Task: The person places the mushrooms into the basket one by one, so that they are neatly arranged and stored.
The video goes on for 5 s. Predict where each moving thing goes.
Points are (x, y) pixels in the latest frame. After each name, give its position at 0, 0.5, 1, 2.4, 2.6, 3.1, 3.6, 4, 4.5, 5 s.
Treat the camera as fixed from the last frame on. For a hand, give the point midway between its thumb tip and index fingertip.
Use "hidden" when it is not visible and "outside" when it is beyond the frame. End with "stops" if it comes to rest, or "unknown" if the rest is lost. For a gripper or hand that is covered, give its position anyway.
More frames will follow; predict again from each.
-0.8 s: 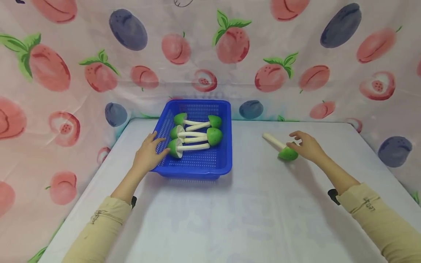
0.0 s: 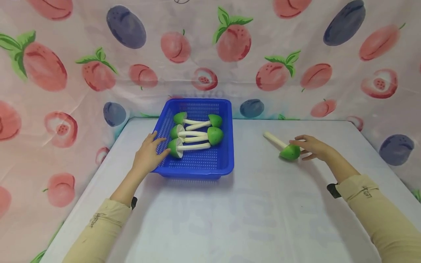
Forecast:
green-capped toy mushroom with white stem: (283, 147) (282, 146) (283, 145) (256, 130) (246, 130) (227, 132) (211, 138) (207, 145) (203, 148) (200, 152)
right hand: (294, 141) (292, 143) (291, 143) (265, 128) (256, 129) (237, 130) (220, 136) (213, 142) (209, 146) (208, 150)

